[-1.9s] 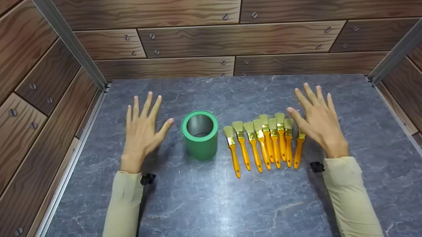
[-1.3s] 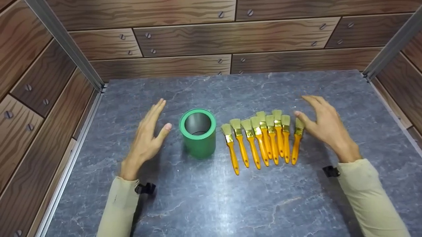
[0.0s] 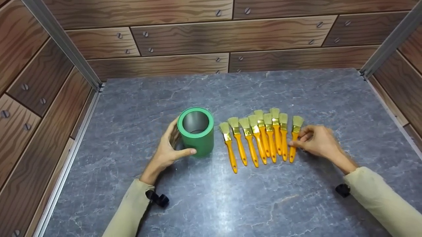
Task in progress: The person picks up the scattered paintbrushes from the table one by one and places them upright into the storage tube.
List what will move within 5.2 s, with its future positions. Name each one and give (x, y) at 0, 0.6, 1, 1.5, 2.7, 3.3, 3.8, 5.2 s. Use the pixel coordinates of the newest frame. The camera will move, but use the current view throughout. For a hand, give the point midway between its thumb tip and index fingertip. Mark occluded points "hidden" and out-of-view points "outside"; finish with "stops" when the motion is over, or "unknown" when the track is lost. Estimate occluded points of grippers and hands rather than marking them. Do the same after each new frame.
orange-handled paintbrush: (295, 138) (296, 138) (295, 138) (298, 126) (269, 106) (244, 102) (229, 100) (196, 105)
right hand: (297, 143) (299, 143) (298, 143) (298, 133) (272, 119) (249, 114) (234, 111) (202, 115)

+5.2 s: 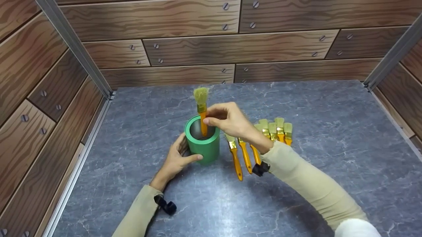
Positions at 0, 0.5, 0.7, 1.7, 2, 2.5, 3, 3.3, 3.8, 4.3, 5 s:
orange-handled paintbrush: (202, 113) (201, 115) (199, 125) (199, 133) stops
orange-handled paintbrush: (289, 140) (289, 140) (289, 140) (289, 140) (289, 140) (289, 140) (289, 140) (289, 140) (289, 140) (289, 140) (292, 148)
right hand: (209, 122) (208, 124) (208, 124) (221, 122) (233, 121) (253, 122) (269, 129) (276, 133) (285, 141) (290, 146) (292, 147)

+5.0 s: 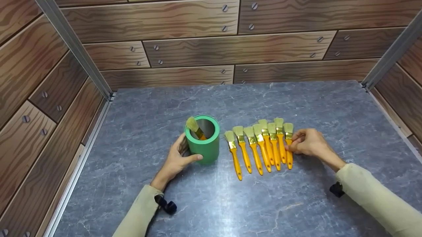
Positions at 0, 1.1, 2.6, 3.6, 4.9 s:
orange-handled paintbrush: (289, 145) (292, 141) (253, 103) (226, 102) (200, 127)
right hand: (292, 147) (294, 144) (258, 110) (231, 109) (212, 117)

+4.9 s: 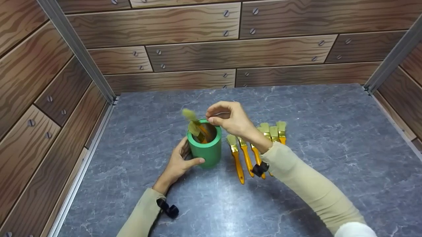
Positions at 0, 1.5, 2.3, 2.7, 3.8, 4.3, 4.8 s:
right hand: (214, 120) (249, 123) (275, 136) (283, 142) (288, 149) (288, 149) (286, 140)

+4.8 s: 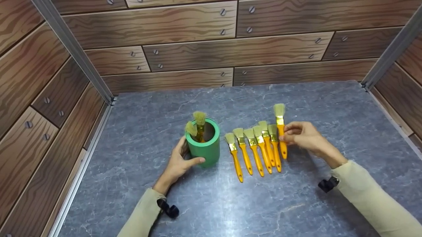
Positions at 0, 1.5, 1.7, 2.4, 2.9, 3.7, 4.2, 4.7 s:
orange-handled paintbrush: (282, 131) (250, 107) (244, 105) (220, 107) (209, 118) (195, 131) stops
right hand: (284, 138) (252, 118) (246, 116) (224, 117) (214, 128) (211, 132) (223, 130) (239, 131)

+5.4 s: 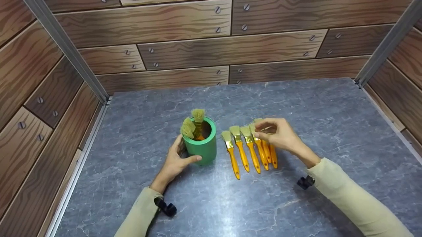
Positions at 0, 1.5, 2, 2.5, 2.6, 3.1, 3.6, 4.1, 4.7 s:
orange-handled paintbrush: (273, 150) (274, 144) (274, 143) (272, 130) (270, 128) (259, 114) (244, 108) (232, 106) (212, 107)
right hand: (259, 134) (278, 149) (278, 148) (276, 137) (274, 134) (263, 123) (249, 117) (236, 114) (218, 116)

